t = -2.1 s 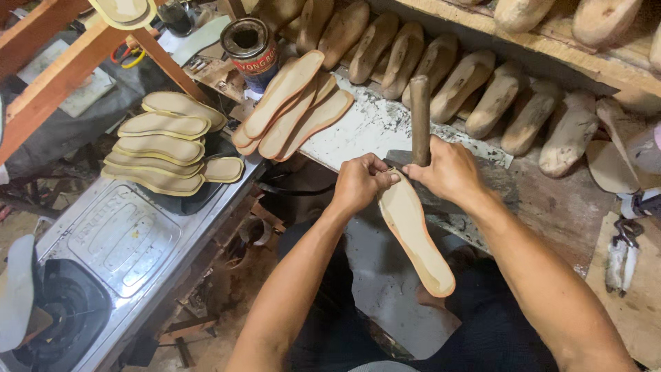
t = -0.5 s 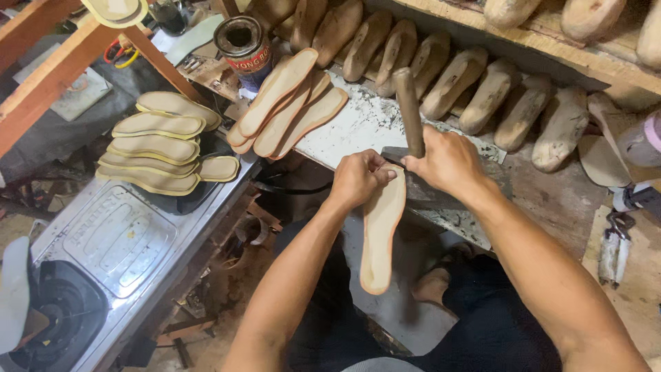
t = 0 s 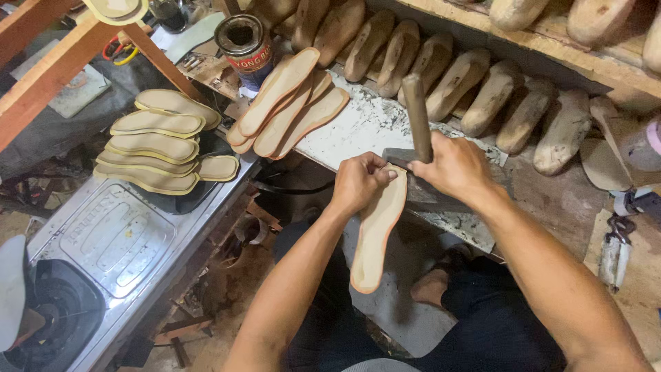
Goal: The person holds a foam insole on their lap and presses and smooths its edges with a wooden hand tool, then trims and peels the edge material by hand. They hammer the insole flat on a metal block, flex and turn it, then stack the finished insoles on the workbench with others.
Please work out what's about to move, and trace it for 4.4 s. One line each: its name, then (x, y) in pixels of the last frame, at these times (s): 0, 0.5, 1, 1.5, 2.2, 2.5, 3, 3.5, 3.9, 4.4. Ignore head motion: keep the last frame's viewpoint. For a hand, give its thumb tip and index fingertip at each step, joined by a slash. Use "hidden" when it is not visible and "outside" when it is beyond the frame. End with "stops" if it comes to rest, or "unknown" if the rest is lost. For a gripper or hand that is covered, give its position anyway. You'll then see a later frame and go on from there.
orange-edged foam insole: (377, 227) (376, 227) (372, 224) (365, 212) (354, 192) (369, 187) (367, 189) (391, 215) (415, 221) (419, 219)
wooden-handled hammer: (418, 124) (411, 127) (415, 125) (407, 134) (424, 140) (415, 121) (418, 139) (480, 128) (445, 127) (413, 125)
left hand: (395, 173)/(384, 168) (395, 174)/(381, 170) (393, 176)/(377, 170) (392, 176)/(375, 174) (382, 189)/(364, 172) (403, 183)/(385, 165) (401, 183)/(378, 161) (393, 186)/(372, 189) (396, 188)/(382, 214) (396, 188)/(389, 217)
right hand: (411, 169)/(427, 151) (407, 171)/(424, 153) (416, 168)/(427, 149) (410, 172)/(422, 149) (416, 177)/(429, 157) (408, 161)/(426, 144) (413, 177)/(428, 158) (437, 162)/(463, 157) (420, 162)/(446, 151) (407, 164)/(428, 149)

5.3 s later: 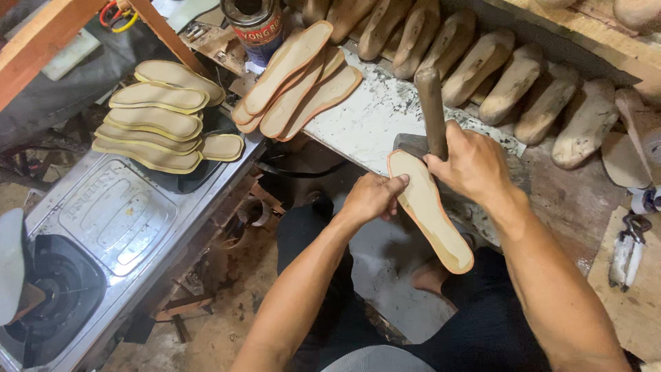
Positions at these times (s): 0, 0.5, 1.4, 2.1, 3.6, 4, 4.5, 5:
orange-edged foam insole: (429, 211) (398, 215) (398, 217) (390, 236) (384, 301) (386, 303) (403, 255) (432, 196)
wooden-handled hammer: (433, 119) (467, 111) (483, 126) (552, 251) (545, 275) (493, 266) (495, 253) (447, 154)
left hand: (407, 176)/(393, 207) (396, 176)/(387, 174) (396, 175)/(386, 173) (383, 241)/(392, 229) (378, 250)/(383, 246) (378, 242)/(385, 240) (376, 219)/(369, 211) (386, 167)/(379, 166)
right hand: (427, 160)/(444, 137) (434, 147)/(464, 142) (429, 163)/(454, 156) (455, 251)/(470, 240) (443, 271)/(458, 259) (428, 279)/(437, 272) (432, 258)/(457, 236) (423, 177)/(445, 174)

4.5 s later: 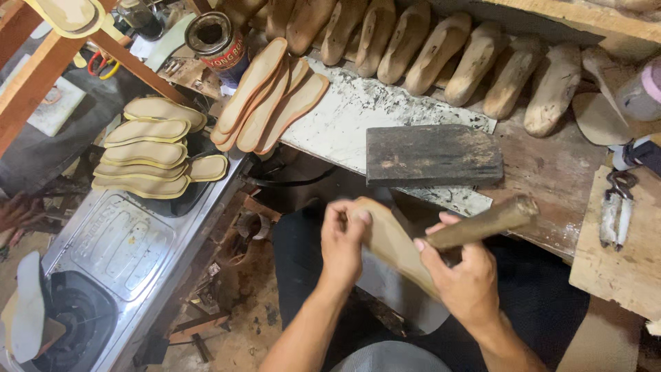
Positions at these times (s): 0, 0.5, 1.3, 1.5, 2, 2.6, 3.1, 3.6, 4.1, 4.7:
orange-edged foam insole: (396, 246) (419, 184) (434, 193) (434, 191) (418, 184) (377, 249) (383, 265) (412, 294) (423, 295) (402, 268)
wooden-handled hammer: (472, 228) (415, 140) (381, 137) (381, 136) (413, 120) (451, 114) (439, 127) stops
left hand: (364, 214)/(357, 208) (369, 163)/(363, 163) (384, 168)/(373, 171) (384, 167)/(374, 170) (383, 165)/(373, 169) (345, 185)/(351, 177) (359, 203)/(361, 199) (377, 238)/(374, 242) (384, 252)/(382, 241) (388, 260)/(383, 253)
right hand: (420, 243)/(442, 218) (402, 167)/(423, 160) (394, 169)/(406, 151) (396, 169)/(410, 148) (400, 156)/(415, 135) (430, 156)/(457, 137) (403, 225)/(400, 209) (406, 258)/(406, 251) (406, 258)/(394, 255) (405, 256)/(402, 248)

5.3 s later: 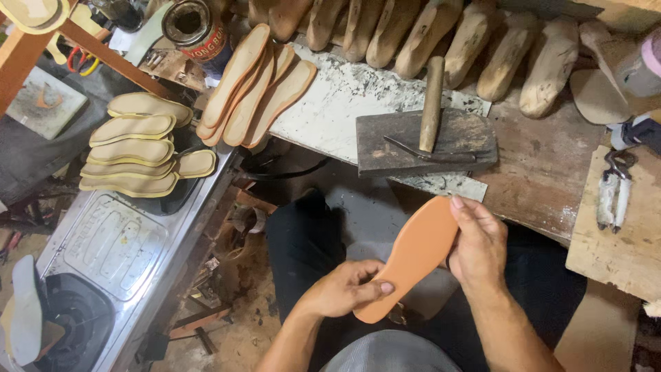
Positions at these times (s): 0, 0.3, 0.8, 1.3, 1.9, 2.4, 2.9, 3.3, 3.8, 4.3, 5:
orange-edged foam insole: (411, 258) (335, 192) (238, 64) (267, 101) stops
pair of stacked yellow-edged insoles: (128, 180) (128, 180) (128, 180) (128, 180) (128, 180) (128, 180) (124, 173) (99, 150) (132, 181) (130, 167) (122, 160)
left hand: (391, 286)/(398, 283) (322, 229)/(329, 220) (244, 112)/(225, 89) (260, 189)/(246, 176) (189, 169)/(178, 163) (168, 183)/(160, 173) (156, 154)/(126, 156) (105, 148)/(98, 132) (160, 186)/(120, 191) (157, 164)/(129, 164) (153, 158)/(129, 148)
right hand: (457, 204)/(448, 199) (449, 222)/(440, 211) (414, 256)/(407, 248) (409, 252)/(403, 247) (393, 254)/(387, 246) (386, 246)/(383, 242) (383, 241)/(381, 236) (383, 245)/(380, 241) (372, 252)/(367, 249) (256, 184)/(256, 172) (205, 162)/(210, 165)

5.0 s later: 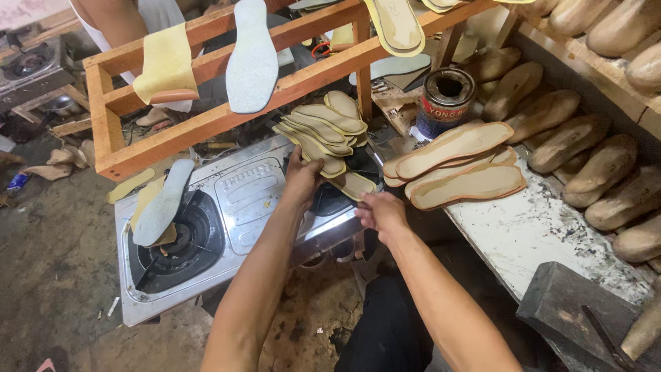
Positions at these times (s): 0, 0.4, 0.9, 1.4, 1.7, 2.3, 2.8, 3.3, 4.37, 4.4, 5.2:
yellow-edged foam insole: (346, 182) (342, 183) (345, 172) (342, 160) (325, 236) (317, 283) (306, 272) (314, 297) outside outside outside
pair of stacked yellow-edged insoles: (312, 147) (313, 145) (310, 148) (313, 130) (296, 191) (294, 228) (262, 221) (283, 242) (269, 270) (275, 280) (333, 351)
yellow-edged foam insole: hidden hidden hidden hidden (326, 172) (323, 189) (300, 200) (312, 208) (305, 250) (313, 262) outside
left hand: (325, 156)/(308, 134) (325, 151)/(305, 130) (314, 153)/(301, 135) (305, 137)/(301, 119) (291, 219)/(284, 191) (290, 232)/(272, 206) (248, 224)/(240, 189) (283, 212)/(283, 212) (254, 251)/(269, 227) (259, 258)/(275, 233) (319, 319)/(324, 297)
right hand: (358, 185)/(358, 190) (355, 192)/(351, 186) (375, 183)/(380, 170) (373, 179)/(381, 153) (340, 268)/(337, 246) (325, 308)/(327, 282) (325, 301)/(324, 276) (323, 322)/(324, 284) outside/(398, 371) outside outside

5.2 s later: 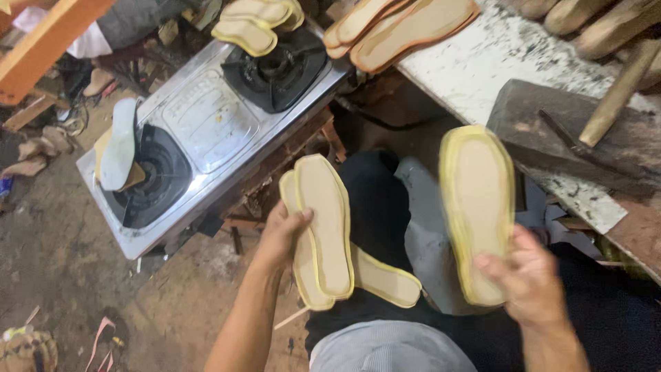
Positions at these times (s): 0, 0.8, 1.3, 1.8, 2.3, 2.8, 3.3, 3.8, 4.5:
yellow-edged foam insole: (478, 215) (265, 185) (197, 104) stops
pair of stacked yellow-edged insoles: (319, 230) (206, 146) (194, 117) (186, 113) stops
yellow-edged foam insole: (244, 35) (244, 35) (244, 35) (238, 28) (166, 40) (154, 121) (154, 121) (154, 121) hidden
yellow-edged insole with orange back: (256, 11) (256, 11) (256, 11) (256, 11) (256, 11) (256, 11) (246, 34) (207, 37) (207, 140)
left hand: (306, 212)/(309, 196) (196, 127)/(184, 110) (218, 93)/(208, 79) (272, 24)/(278, 25) (229, 100)/(227, 81) (237, 177)/(217, 159) (267, 82)/(258, 41) (199, 89)/(196, 81) (291, 102)/(284, 90)
right hand: (475, 260)/(478, 231) (342, 197)/(343, 164) (326, 206)/(326, 188) (342, 218)/(339, 204) (335, 224)/(332, 211) (334, 229)/(331, 220) (334, 230)/(329, 219) (333, 230)/(329, 220) (329, 235)/(322, 226)

